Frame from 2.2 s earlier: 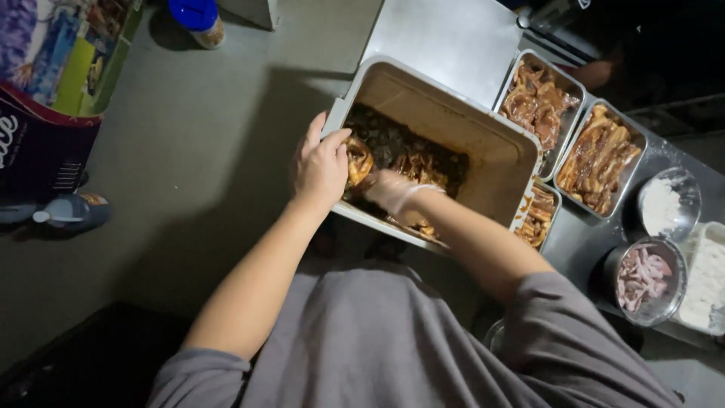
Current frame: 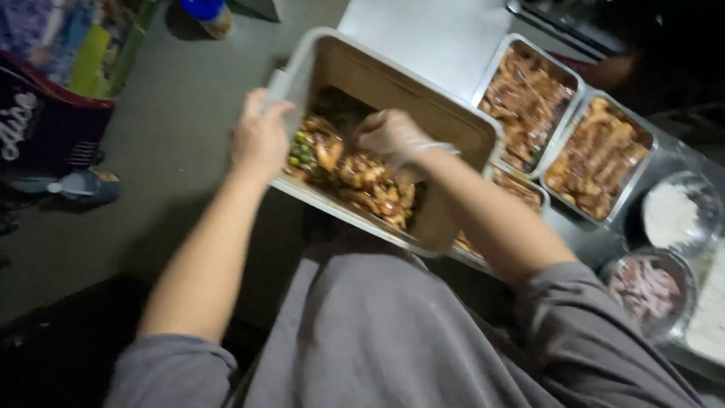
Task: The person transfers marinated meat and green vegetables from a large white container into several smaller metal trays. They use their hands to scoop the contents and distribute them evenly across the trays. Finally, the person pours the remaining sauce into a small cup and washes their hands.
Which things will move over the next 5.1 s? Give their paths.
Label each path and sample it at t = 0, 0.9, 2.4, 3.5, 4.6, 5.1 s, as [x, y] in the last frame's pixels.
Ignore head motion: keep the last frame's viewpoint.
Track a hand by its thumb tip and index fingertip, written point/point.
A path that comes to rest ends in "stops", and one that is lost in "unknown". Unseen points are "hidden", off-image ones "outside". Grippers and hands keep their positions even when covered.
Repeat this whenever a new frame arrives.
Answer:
large white plastic tub: [379, 145] [374, 143] [377, 141] [367, 143] [363, 145] [394, 140]
marinated pork belly strip: hidden [355, 141] [446, 158] [668, 164] [605, 164] [610, 164]
left hand: [275, 118]/[289, 109] [279, 118]/[293, 109] [282, 118]/[296, 108] [358, 173]/[352, 161] [357, 180]/[356, 169] [354, 166]/[357, 159]
right hand: [361, 137]/[355, 132] [368, 152]/[355, 136] [469, 152]/[471, 150] [714, 146]/[706, 142] [570, 193]/[577, 195] [523, 146]/[521, 134]

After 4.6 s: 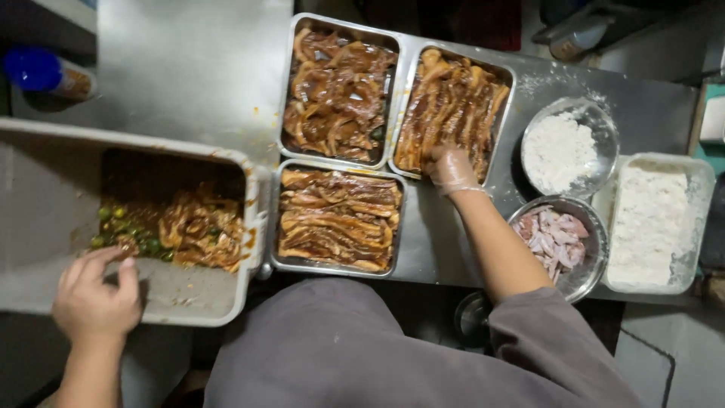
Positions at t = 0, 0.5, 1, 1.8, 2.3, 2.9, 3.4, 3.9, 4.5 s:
large white plastic tub: [119, 221] [100, 225] [92, 218] [78, 226] [83, 230] [91, 226] [118, 214] [99, 220] [140, 220]
marinated pork belly strip: hidden hidden hidden hidden [241, 210] [185, 208] [218, 182] [438, 124] [483, 111]
left hand: [122, 262]/[120, 250] [62, 270]/[62, 262] [8, 243]/outside outside [1, 244]/outside [5, 240]/outside [12, 236]/[3, 225] [39, 263]/[28, 251] [122, 259]/[119, 248]
right hand: [434, 166]/[439, 168] [265, 176]/[256, 163] [189, 207]/[200, 200] [171, 239]/[168, 230] [197, 228]/[220, 218] [126, 216]/[125, 208] [175, 192]/[172, 186] [417, 111]/[432, 95] [514, 101]/[510, 95]

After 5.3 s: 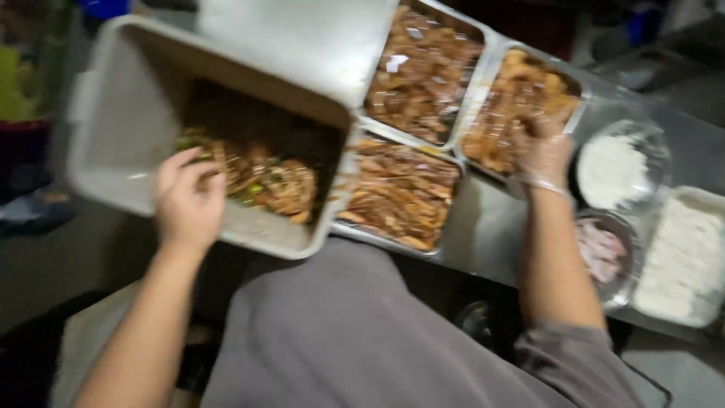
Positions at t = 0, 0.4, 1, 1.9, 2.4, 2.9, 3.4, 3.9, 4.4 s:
large white plastic tub: [215, 138] [229, 128] [180, 118] [208, 131] [212, 131] [222, 129] [237, 124] [231, 129] [222, 125]
marinated pork belly strip: hidden hidden hidden [297, 171] [249, 169] [218, 147] [393, 202] [403, 197] [397, 192]
left hand: [213, 174]/[213, 166] [115, 131]/[100, 115] [101, 130]/[97, 119] [114, 132]/[108, 119] [118, 134]/[109, 119] [125, 130]/[117, 116] [125, 126]/[126, 117] [124, 132]/[123, 120] [120, 137]/[116, 123]
right hand: [517, 130]/[519, 120] [273, 174]/[286, 166] [232, 126]/[245, 103] [303, 156]/[316, 158] [241, 172]/[248, 165] [222, 142]/[235, 133] [443, 182]/[458, 170] [422, 194]/[424, 183] [434, 206]/[437, 206]

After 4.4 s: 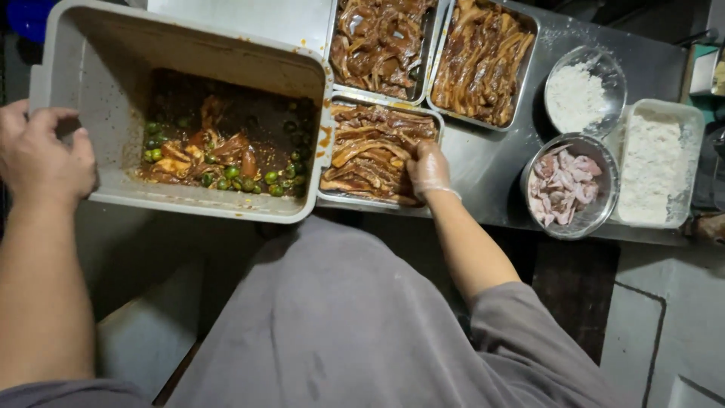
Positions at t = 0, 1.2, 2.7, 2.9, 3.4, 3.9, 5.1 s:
large white plastic tub: [186, 110] [171, 107] [192, 122] [192, 119] [188, 102] [157, 110] [181, 114]
marinated pork slice: hidden [233, 120] [394, 71] [380, 58] stops
marinated pork slice: hidden hidden [169, 161] [169, 161] [154, 165] [227, 138] [197, 141]
left hand: [80, 133]/[72, 120] [71, 127]/[74, 114] [75, 142]/[75, 125] [73, 136]/[73, 120] [54, 132]/[65, 114] [58, 131]/[62, 114] [71, 131]/[69, 116]
right hand: [413, 160]/[416, 160] [240, 125]/[248, 117] [415, 104]/[412, 80] [419, 53]/[419, 50] [169, 177]/[148, 173] [235, 143]/[235, 133] [177, 162]/[187, 155]

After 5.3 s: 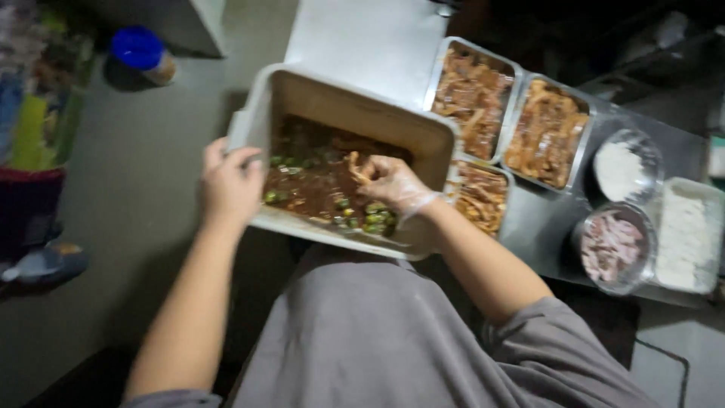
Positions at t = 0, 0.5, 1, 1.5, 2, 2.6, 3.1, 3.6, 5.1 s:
large white plastic tub: [347, 161] [334, 165] [325, 168] [346, 161] [340, 163] [332, 164] [339, 165] stops
marinated pork slice: [361, 172] [514, 94] [476, 121] [465, 112] [465, 112] [465, 112] [465, 112] [465, 112] hidden
marinated pork belly strip: hidden [373, 176] [373, 176] [359, 179] [308, 180] [318, 187] [339, 174] [354, 160] [534, 221]
left hand: [254, 166]/[256, 156] [250, 172]/[250, 159] [248, 177]/[240, 162] [255, 171]/[255, 158] [262, 172]/[260, 159] [263, 176]/[259, 163] [259, 172]/[261, 160] [260, 169]/[259, 156] [324, 189]/[319, 182]
right hand: [358, 192]/[363, 182] [524, 97]/[526, 88] [499, 115]/[504, 126] [359, 165]/[367, 161] [309, 182]/[300, 182] [319, 212]/[324, 200] [346, 183]/[349, 174] [377, 179]/[373, 141] [543, 217]/[545, 204]

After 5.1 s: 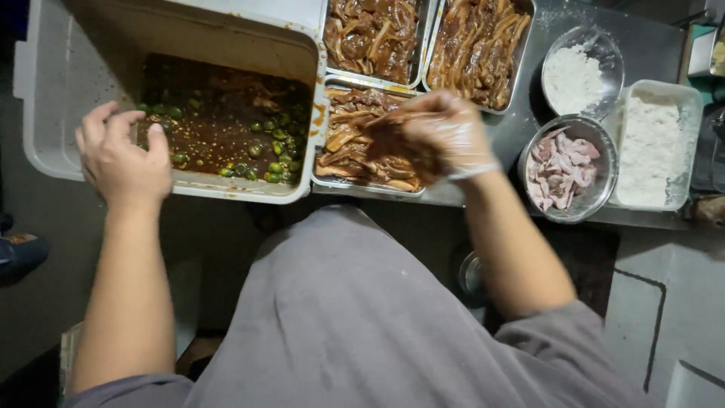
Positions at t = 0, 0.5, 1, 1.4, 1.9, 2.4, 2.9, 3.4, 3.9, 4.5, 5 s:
large white plastic tub: [176, 96] [173, 105] [181, 100] [190, 93] [155, 87] [152, 90] [156, 90] [174, 92] [169, 92] [194, 95] [194, 98]
marinated pork belly strip: [394, 136] [372, 156] [378, 147] stops
marinated pork belly strip: [244, 86] [244, 86] [244, 86] [232, 83] [184, 147] [207, 130] [211, 150] [192, 124] [214, 84] [253, 86] outside
left hand: [151, 128]/[144, 121] [154, 136]/[146, 129] [100, 131]/[81, 116] [57, 125]/[11, 78] [45, 127]/[5, 82] [51, 127]/[7, 80] [55, 127]/[4, 79] [65, 122]/[8, 75] [52, 118]/[4, 71] [73, 127]/[20, 82] [40, 125]/[7, 108]
right hand: [399, 128]/[407, 112] [406, 162]/[413, 153] [400, 137]/[400, 135] [250, 102]/[256, 102] [183, 149]/[177, 146] [225, 139]/[223, 123] [207, 167]/[220, 154] [191, 141]/[190, 130] [206, 88]/[194, 59] [263, 82]/[265, 60] outside

